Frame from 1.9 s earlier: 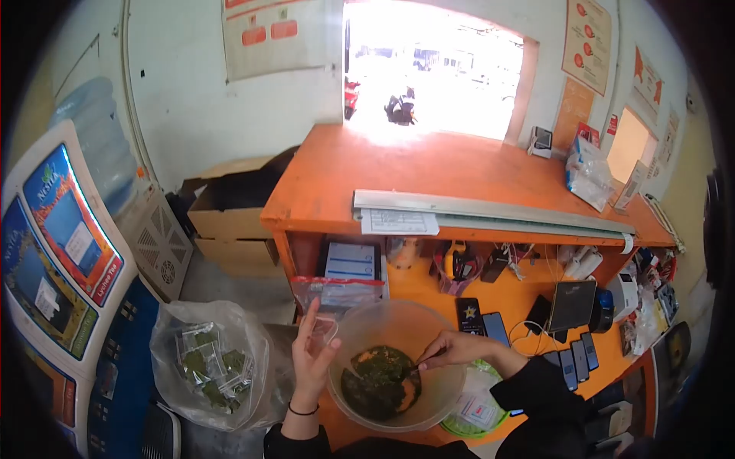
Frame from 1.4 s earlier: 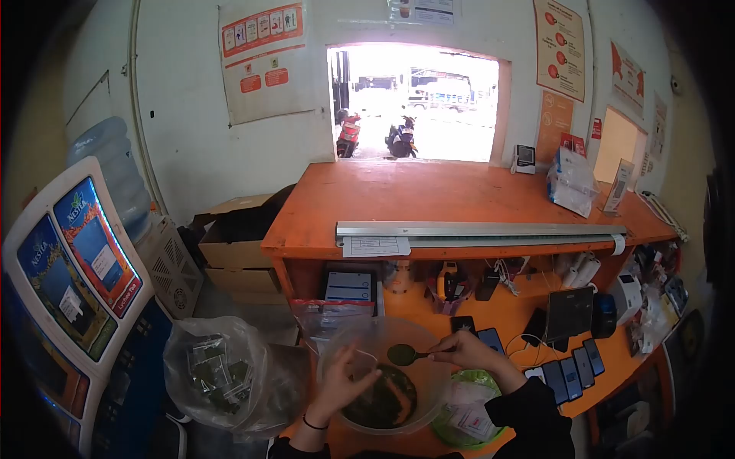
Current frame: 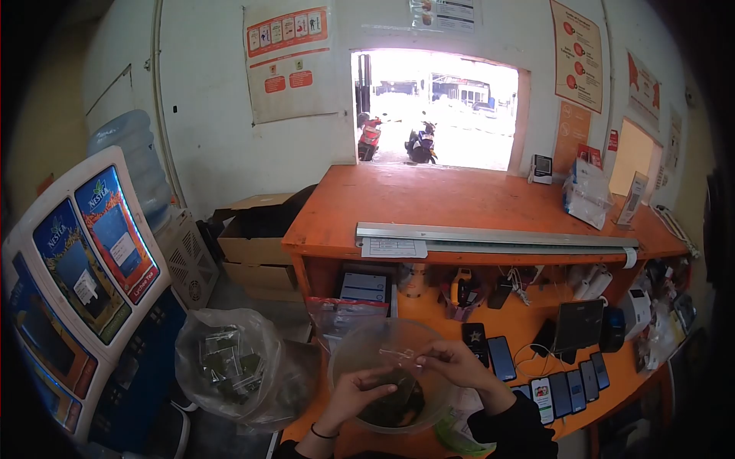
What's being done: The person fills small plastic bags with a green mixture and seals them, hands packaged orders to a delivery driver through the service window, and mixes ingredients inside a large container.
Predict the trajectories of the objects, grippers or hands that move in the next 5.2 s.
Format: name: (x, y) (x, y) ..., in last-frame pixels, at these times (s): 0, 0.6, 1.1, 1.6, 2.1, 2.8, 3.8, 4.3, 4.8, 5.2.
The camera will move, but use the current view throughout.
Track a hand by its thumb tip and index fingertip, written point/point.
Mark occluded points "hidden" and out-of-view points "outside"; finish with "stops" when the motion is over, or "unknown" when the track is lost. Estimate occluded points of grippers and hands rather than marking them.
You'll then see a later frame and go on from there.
small clear zip bag: (394, 369) (393, 383) (391, 397) (254, 367) hidden hidden hidden hidden hidden hidden
small clear zip bag: hidden hidden hidden (462, 400) (474, 381) (405, 397) (404, 394) (397, 405) (379, 369) (343, 355)
left hand: (394, 389)/(391, 363) (384, 375)/(390, 373) (377, 391)/(381, 391) (252, 359)/(236, 340) (424, 395)/(425, 380) (408, 393)/(397, 398) (418, 406)/(411, 397) (388, 386)/(394, 385) (377, 381)/(359, 334) (348, 357)/(342, 326)
right hand: (419, 360)/(412, 354) (410, 375)/(406, 374) (406, 391)/(405, 387) (464, 399)/(471, 402) (482, 380)/(484, 380) (406, 403)/(402, 390) (393, 418)/(385, 386) (395, 424)/(378, 407) (391, 384)/(390, 378) (369, 390)/(371, 389)

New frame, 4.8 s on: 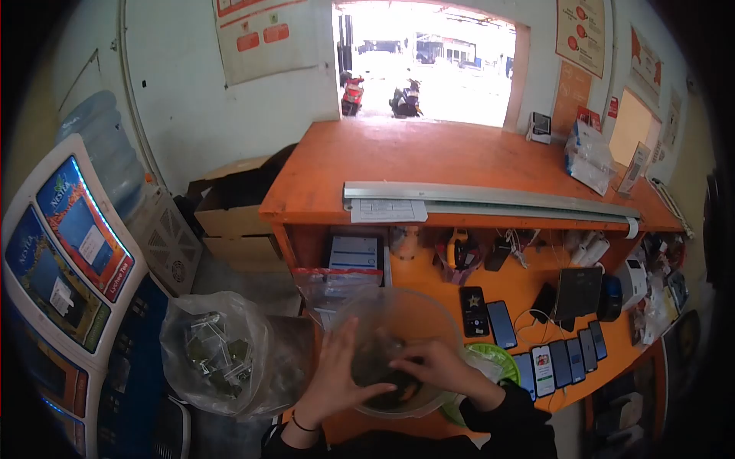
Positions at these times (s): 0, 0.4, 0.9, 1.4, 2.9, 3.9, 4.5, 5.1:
black spoon: hidden hidden hidden (407, 384) (431, 334) hidden hidden hidden
small clear zip bag: (380, 353) (337, 338) (334, 334) (333, 330) (392, 358) (396, 359) (401, 368) (398, 400)
left hand: (378, 367)/(355, 317) (344, 342)/(334, 304) (330, 329)/(337, 304) (332, 330)/(330, 305) (408, 363)/(394, 333) (404, 363)/(379, 330) (391, 366)/(395, 357) (391, 391)/(391, 390)
right hand: (395, 370)/(392, 362) (368, 366)/(369, 365) (393, 364)/(391, 360) (425, 391)/(426, 391) (452, 344)/(447, 337) (425, 353)/(417, 349) (422, 358)/(415, 359) (412, 397)/(410, 391)

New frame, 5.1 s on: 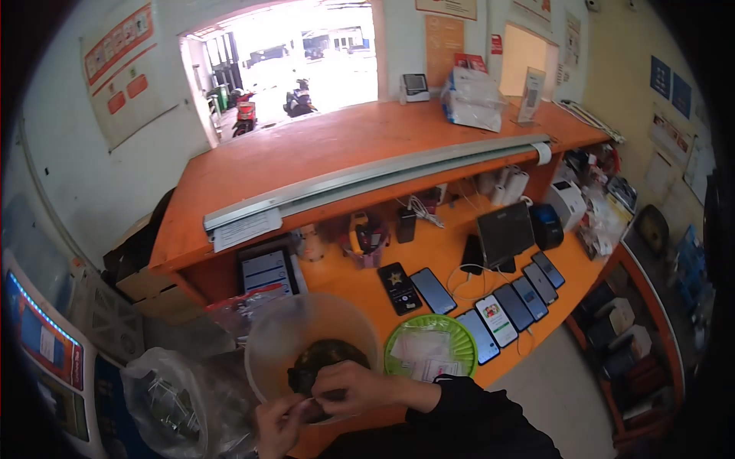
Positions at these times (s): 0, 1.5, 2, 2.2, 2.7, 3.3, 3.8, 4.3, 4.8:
small clear zip bag: hidden (320, 400) (323, 381) (329, 375) (322, 385) (331, 399) (283, 370) (245, 359) (239, 356)
left hand: (303, 400)/(305, 399) (334, 401)/(324, 413) (329, 406)/(324, 408) (325, 395)/(319, 403) (349, 399)/(342, 398) (317, 386)/(324, 385) (287, 383)/(234, 342) (253, 361)/(238, 330) (242, 355)/(233, 331)
right hand: (325, 402)/(320, 397) (338, 415)/(327, 402) (339, 388)/(344, 382) (338, 381)/(343, 376) (336, 402)/(309, 381) (344, 418)/(317, 406) (310, 373)/(314, 368) (328, 375)/(325, 372) (338, 355)/(338, 356)

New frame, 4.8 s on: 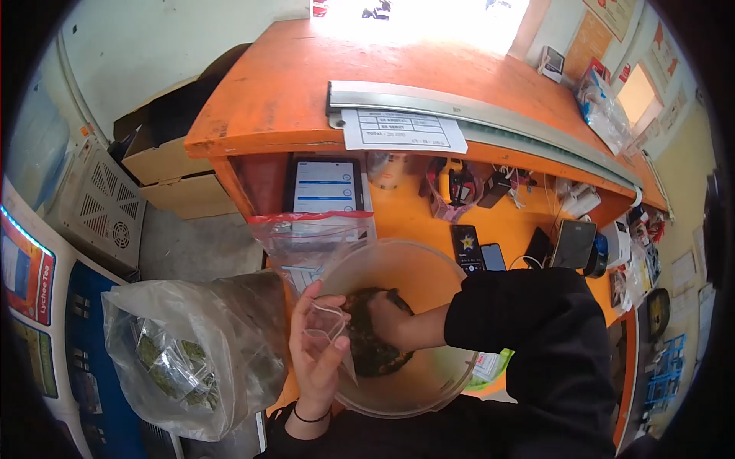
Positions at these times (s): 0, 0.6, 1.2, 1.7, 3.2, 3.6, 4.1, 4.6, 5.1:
black spoon: hidden hidden (352, 313) (429, 309) hidden hidden (430, 361) (421, 361) (412, 361)
small clear zip bag: (330, 333) (316, 334) (287, 343) (357, 337) (326, 351) (323, 353) (319, 354) (329, 344) (312, 367)
left hand: (345, 339)/(316, 284) (329, 336)/(293, 288) (304, 372)/(257, 312) (389, 357)/(361, 315) (300, 370)/(315, 304) (313, 366)/(314, 300) (317, 371)/(298, 311) (356, 353)/(315, 307) (325, 401)/(279, 330)
right hand: (404, 320)/(400, 319) (368, 368)/(372, 367) (373, 319)/(375, 322) (482, 331)/(469, 320) (399, 361)/(396, 354) (406, 376)/(406, 372) (477, 345)/(449, 352) (418, 350)/(415, 346) (437, 365)/(417, 361)

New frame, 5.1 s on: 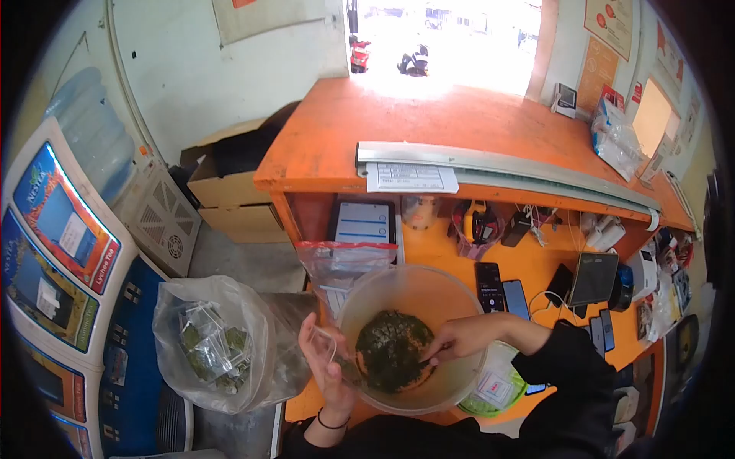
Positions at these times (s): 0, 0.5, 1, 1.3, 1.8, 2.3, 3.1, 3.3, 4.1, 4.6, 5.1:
black spoon: (417, 366) (451, 332) (436, 347) (444, 359) (444, 359) (444, 359) (444, 359) (444, 359) (444, 359) (444, 359) hidden
small clear zip bag: (331, 353) (402, 354) (396, 356) (393, 359) (403, 346) (406, 363) (249, 375) (216, 356) hidden hidden hidden
small clear zip bag: hidden hidden hidden hidden hidden hidden hidden (487, 353) (436, 398) (410, 394) (431, 384)
left hand: (332, 363)/(310, 315) (424, 371)/(400, 327) (425, 368)/(386, 325) (426, 368)/(381, 331) (399, 374)/(397, 350) (396, 365)/(402, 356) (214, 363)/(213, 358) (182, 349)/(164, 330) (437, 403)/(426, 404) (415, 395)/(400, 400) (429, 392)/(422, 389)
right hand: (435, 367)/(420, 364) (508, 343)/(494, 337) (477, 352)/(463, 346) (433, 335)/(427, 323) (440, 334)/(427, 320) (429, 357)/(424, 354) (500, 345)/(500, 346) (496, 342)/(499, 347) (454, 409)/(454, 401) (427, 411)/(421, 397) (432, 388)/(435, 372)

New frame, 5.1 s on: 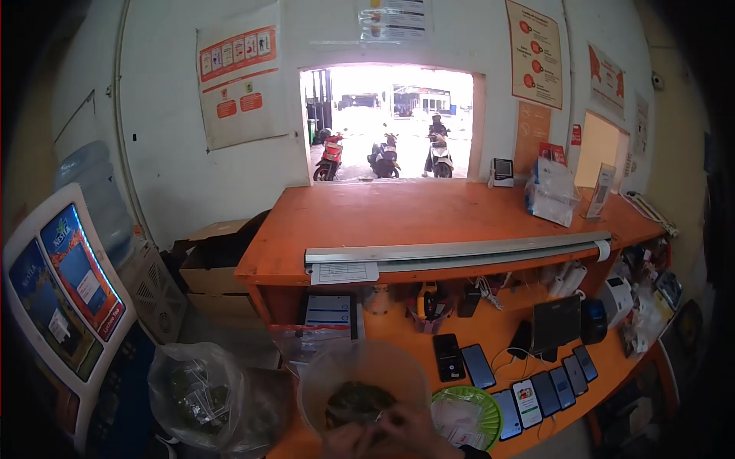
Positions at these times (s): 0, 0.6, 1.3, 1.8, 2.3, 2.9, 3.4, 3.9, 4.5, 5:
small clear zip bag: (373, 423) (347, 414) (289, 406) (289, 401) stops
left hand: (370, 428)/(365, 427) (351, 419)/(337, 400) (286, 401)/(286, 384) (287, 397)/(289, 381) stops
right hand: (375, 427)/(377, 415) (353, 415)/(360, 405) (364, 395)/(362, 392) (370, 398)/(371, 396) (370, 392)/(376, 392) (369, 394)/(372, 392) (371, 402)/(375, 401) (380, 408)/(385, 406) (365, 415)/(365, 413) (373, 407)/(375, 406)

